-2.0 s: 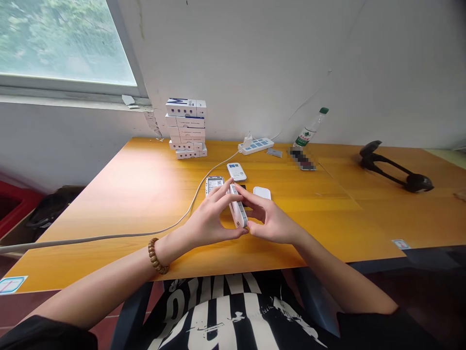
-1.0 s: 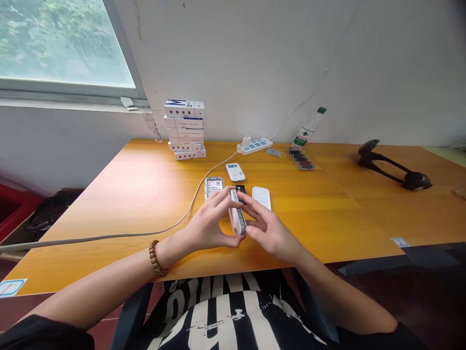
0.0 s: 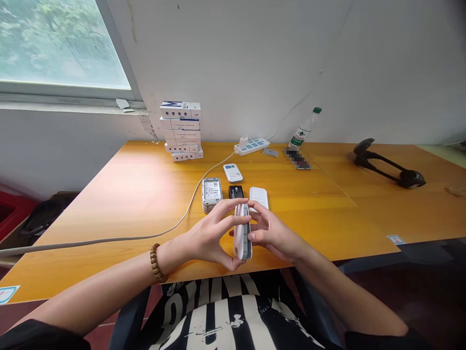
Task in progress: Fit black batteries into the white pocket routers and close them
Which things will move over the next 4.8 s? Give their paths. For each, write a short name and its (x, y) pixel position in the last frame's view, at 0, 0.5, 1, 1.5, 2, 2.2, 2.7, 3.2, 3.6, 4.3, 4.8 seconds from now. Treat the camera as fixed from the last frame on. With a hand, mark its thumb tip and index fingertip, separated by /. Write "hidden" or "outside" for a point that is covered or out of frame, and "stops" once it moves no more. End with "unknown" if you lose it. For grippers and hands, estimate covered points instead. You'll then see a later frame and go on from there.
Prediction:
white pocket router body: (242, 232) (242, 242) (240, 234) (242, 241) (244, 238) (244, 238) (243, 240) (213, 182) (212, 188) stops
white router back cover: (248, 231) (244, 239) (263, 200) stops
black router battery: hidden hidden hidden (245, 238) (245, 234) (245, 234) (248, 234) (243, 182) (238, 191) stops
white pocket router body: (233, 174) (233, 174) (233, 174) (233, 174) (233, 174) (233, 174) (233, 174) (233, 174) (233, 174) (233, 174) (234, 162)
white router back cover: (233, 172) (233, 172) (233, 172) (233, 172) (233, 172) (233, 172) (233, 172) (233, 172) (233, 172) (233, 172) (236, 162)
left hand: (241, 256)/(255, 221) (243, 269)/(259, 230) (239, 263)/(253, 224) (236, 265)/(246, 235) (240, 265)/(249, 216) (242, 265)/(249, 213) (241, 264)/(251, 212) (213, 203)/(204, 160) (210, 206)/(207, 169) (210, 207)/(208, 169) (224, 206)/(226, 182)
right hand: (245, 236)/(238, 206) (247, 232)/(241, 213) (266, 196)/(264, 183) (258, 187)/(255, 182) (254, 203)/(252, 205) (248, 223)/(244, 225) (245, 231)/(251, 226) (241, 174)/(243, 171) (235, 185)/(232, 184) (232, 177)/(230, 165) (229, 175)/(227, 151)

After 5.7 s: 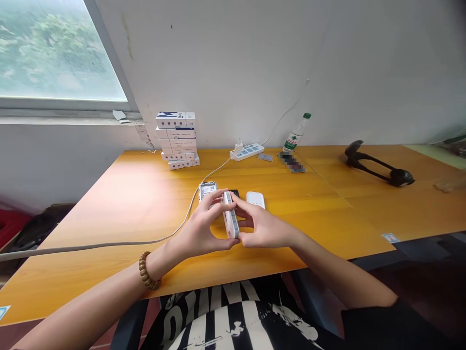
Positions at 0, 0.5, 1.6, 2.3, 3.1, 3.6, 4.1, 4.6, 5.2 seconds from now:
white pocket router body: (230, 215) (231, 223) (241, 250) stops
white router back cover: (234, 214) (237, 222) (260, 201) (254, 204) (253, 205) (252, 205) (251, 205) (254, 208) (254, 208)
left hand: (235, 237)/(237, 207) (233, 243)/(239, 218) (234, 276)/(246, 238) (241, 280)/(248, 232) (241, 277)/(246, 231) (240, 274)/(245, 226) (240, 274)/(245, 227) (241, 272)/(244, 222) (241, 274)/(244, 228)
right hand: (234, 242)/(221, 189) (236, 246)/(230, 197) (265, 193)/(264, 189) (262, 201)/(261, 200) (254, 221)/(246, 192) (253, 224)/(242, 190) (253, 223)/(241, 189) (243, 229)/(243, 229) (243, 240)/(247, 232)

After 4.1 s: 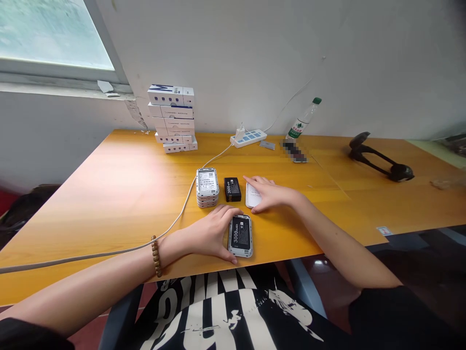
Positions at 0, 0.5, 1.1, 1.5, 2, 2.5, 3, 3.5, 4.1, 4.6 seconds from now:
white pocket router body: (241, 236) (240, 233) (241, 235) (223, 190) (206, 179) stops
black router battery: (241, 233) (239, 231) (244, 233) (254, 172) (233, 182) (233, 186) stops
left hand: (236, 261)/(243, 216) (238, 259)/(243, 211) (238, 261)/(243, 217) (223, 216)/(215, 174) (204, 196)/(199, 165) (205, 200)/(201, 163) (205, 200)/(201, 162) (189, 163)/(192, 169) (195, 172)/(197, 172) (198, 179)/(204, 172)
right hand: (251, 212)/(240, 177) (241, 218)/(241, 218) (241, 229)/(246, 221) (257, 167)/(259, 158) (232, 175)/(227, 173) (234, 199)/(223, 176) (235, 201)/(223, 177) (235, 185)/(228, 169) (250, 167)/(248, 167) (247, 169)/(245, 168)

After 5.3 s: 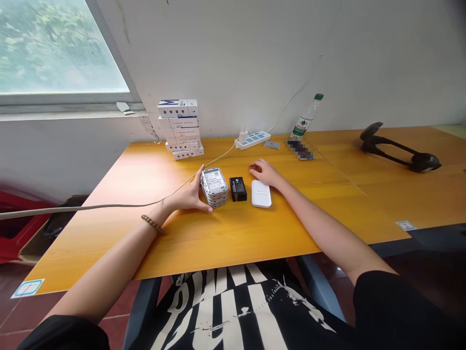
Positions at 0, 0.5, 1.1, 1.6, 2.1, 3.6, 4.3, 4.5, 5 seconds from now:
right hand: (251, 171)/(248, 169) (234, 178)/(231, 167) (221, 193)/(215, 172) (222, 198)/(216, 172) (222, 198)/(217, 175) (220, 206)/(220, 160) (236, 199)/(230, 165) (237, 204)/(228, 169) (238, 203)/(229, 168)

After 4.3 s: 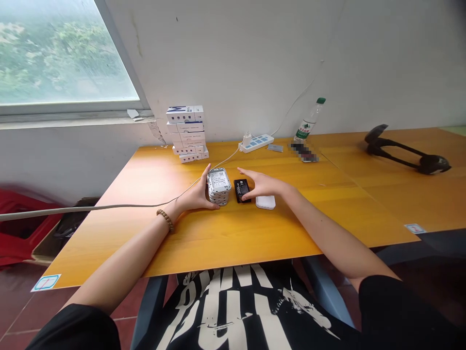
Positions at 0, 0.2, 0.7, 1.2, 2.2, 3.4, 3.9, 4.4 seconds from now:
white pocket router body: (218, 180) (218, 178) (215, 178) (215, 178) (216, 177) (238, 227) (239, 225) (243, 222)
white router back cover: (265, 200) (265, 200) (265, 200) (265, 200) (265, 200) (265, 200) (265, 200) (261, 187)
black router battery: (242, 188) (242, 188) (243, 189) (241, 185) (240, 181) (236, 219) (238, 221) (242, 219)
left hand: (220, 207)/(209, 163) (219, 205)/(208, 162) (218, 204)/(206, 161) (217, 203)/(205, 161) (220, 188)/(208, 160) (241, 252)/(234, 205) (243, 250)/(237, 212) (246, 248)/(244, 211)
right hand: (241, 201)/(234, 168) (242, 205)/(232, 172) (243, 205)/(234, 170) (242, 199)/(234, 165) (241, 189)/(235, 171) (239, 235)/(229, 220) (250, 215)/(242, 210) (259, 203)/(250, 174)

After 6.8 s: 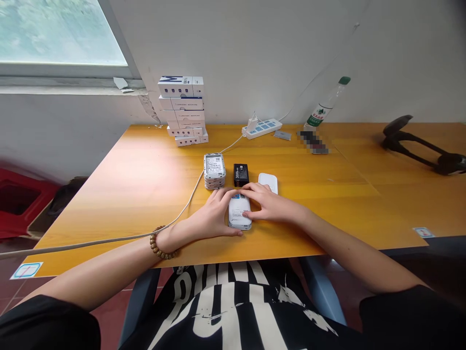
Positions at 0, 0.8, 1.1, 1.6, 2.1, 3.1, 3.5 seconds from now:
white pocket router body: (240, 213) (241, 213) (240, 213) (242, 213) (240, 216) (241, 195) (238, 204)
white router back cover: (240, 210) (241, 211) (240, 211) (242, 212) (240, 215) (241, 194) (239, 203)
left hand: (242, 235)/(242, 192) (242, 235)/(242, 190) (241, 233)/(243, 190) (240, 235)/(247, 186) (239, 203)/(229, 210) (244, 212)/(244, 210) (237, 206)/(227, 229)
right hand: (241, 215)/(234, 194) (240, 218)/(235, 197) (240, 220)/(234, 196) (242, 197)/(247, 201) (240, 207)/(251, 209) (240, 217)/(240, 215) (240, 224)/(244, 226)

